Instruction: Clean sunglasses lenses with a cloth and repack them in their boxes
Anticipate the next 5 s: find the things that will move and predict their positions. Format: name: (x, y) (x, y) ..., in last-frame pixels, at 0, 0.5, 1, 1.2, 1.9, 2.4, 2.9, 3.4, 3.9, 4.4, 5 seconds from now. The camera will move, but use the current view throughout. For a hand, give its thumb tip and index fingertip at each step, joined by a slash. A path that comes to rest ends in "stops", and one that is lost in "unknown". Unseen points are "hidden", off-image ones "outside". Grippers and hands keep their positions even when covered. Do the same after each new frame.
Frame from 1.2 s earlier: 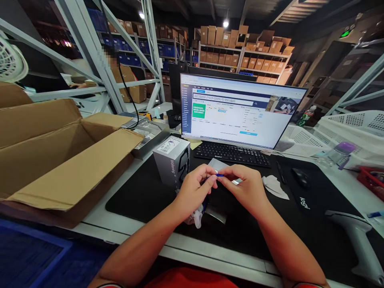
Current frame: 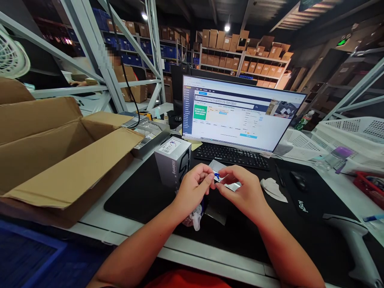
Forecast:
gray pouch with blue drawstring: (193, 218) (193, 219) (193, 219) (193, 219) (192, 220) (193, 224) (192, 219) (190, 218) (192, 207) (178, 214) (179, 216)
left hand: (215, 174)/(214, 176) (214, 173)/(212, 177) (214, 172)/(212, 177) (215, 173)/(213, 176) (215, 178)/(213, 179) (215, 179)/(218, 181) (216, 177)/(215, 183) (219, 179)/(214, 187) (216, 179)/(220, 176) (211, 203)/(214, 204) (210, 209)/(210, 206)
right hand: (220, 183)/(218, 177) (222, 179)/(219, 179) (229, 180)/(221, 174) (217, 188)/(217, 185) (221, 178)/(217, 176) (222, 180)/(214, 178) (224, 175)/(218, 175) (224, 177)/(226, 177) (220, 184)/(213, 189) (216, 198)/(208, 204) (206, 210)/(199, 213)

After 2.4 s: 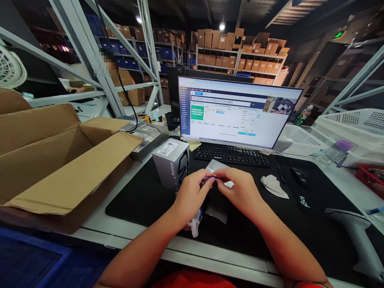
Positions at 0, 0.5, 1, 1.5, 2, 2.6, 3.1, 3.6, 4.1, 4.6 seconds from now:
gray pouch with blue drawstring: (193, 224) (192, 220) (190, 218) (191, 208) (178, 215) (178, 217) (176, 218) (187, 214) hidden hidden
left hand: (214, 179)/(217, 180) (215, 177)/(213, 182) (217, 178)/(213, 187) (214, 178)/(219, 175) (210, 203)/(213, 203) (209, 209)/(209, 206) (206, 206)/(212, 203) (214, 193)/(211, 196) (212, 183)/(216, 180) (212, 184)/(214, 184)
right hand: (220, 179)/(212, 178) (222, 174)/(216, 174) (222, 176)/(224, 176) (218, 183)/(211, 189) (214, 197)/(206, 204) (205, 210)/(199, 213) (210, 206)/(202, 210) (212, 188)/(208, 195) (214, 178)/(217, 175) (218, 186)/(212, 164)

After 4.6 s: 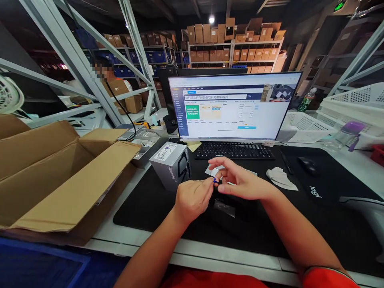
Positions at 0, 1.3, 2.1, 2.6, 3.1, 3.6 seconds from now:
gray pouch with blue drawstring: hidden (194, 212) (196, 212) (197, 213) (196, 212) (202, 198)
left hand: (212, 185)/(216, 184) (211, 179)/(211, 179) (210, 176)/(214, 175) (210, 177)/(207, 172) (213, 179)/(206, 176) (206, 202)/(209, 188)
right hand: (218, 187)/(210, 164) (218, 174)/(217, 176) (222, 181)/(216, 166) (213, 180)/(209, 180) (226, 172)/(224, 175) (233, 163)/(234, 163)

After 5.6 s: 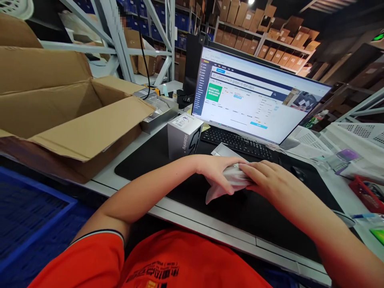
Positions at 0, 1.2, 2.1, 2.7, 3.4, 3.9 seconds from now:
gray pouch with blue drawstring: (229, 180) (253, 77) (223, 184) (232, 194) hidden hidden
black zippered sunglasses case: (230, 185) (230, 185) (226, 197) (232, 202) (235, 198) (230, 192)
left hand: (234, 196)/(250, 168) (217, 193)/(220, 193) (215, 206)/(219, 191) (211, 205)/(226, 181) (220, 197)/(234, 180) (220, 200)/(228, 182)
right hand: (252, 182)/(239, 169) (243, 96)/(253, 86) (226, 195)/(223, 182) (249, 220)/(244, 204) (258, 211)/(254, 215) (226, 181)/(228, 191)

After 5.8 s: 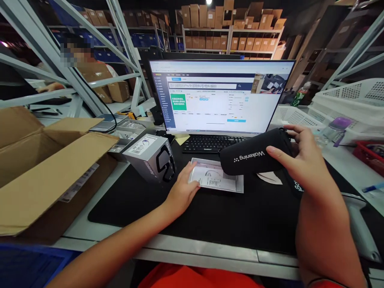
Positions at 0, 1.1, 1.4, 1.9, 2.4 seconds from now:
black zippered sunglasses case: hidden (209, 188) (209, 187) (232, 180) (230, 194)
silver inner box tray: (217, 177) (213, 190) (213, 189) (233, 186) (232, 199)
box sleeve with sunglasses picture: (151, 158) (151, 158) (151, 158) (161, 148) (181, 167)
left hand: (196, 186)/(198, 188) (184, 204)/(192, 196) (173, 192)/(153, 178) (143, 143)/(133, 143) (161, 157)/(158, 161)

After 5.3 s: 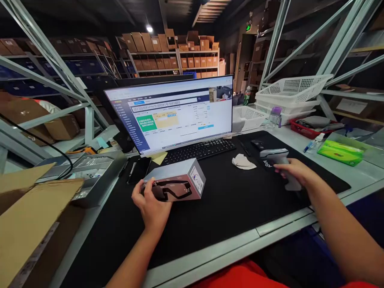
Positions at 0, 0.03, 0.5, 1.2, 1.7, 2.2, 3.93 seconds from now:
box sleeve with sunglasses picture: (175, 182) (175, 182) (178, 183) (178, 187) (181, 189) (184, 190) (174, 184)
gray barcode scanner: (281, 163) (276, 164) (247, 181) (291, 161) (292, 162) (292, 162) (289, 159)
left hand: (171, 190)/(152, 177) (171, 189)/(152, 177) (172, 191)/(154, 179) (168, 193)/(160, 180) (170, 194)/(162, 180) (171, 194)/(167, 180) (168, 190)/(152, 179)
right hand: (268, 163)/(272, 166) (265, 167)/(267, 168) (238, 191)/(239, 190) (283, 163)/(294, 163) (254, 146)/(258, 140) (253, 145)/(253, 141) (276, 162)/(281, 165)

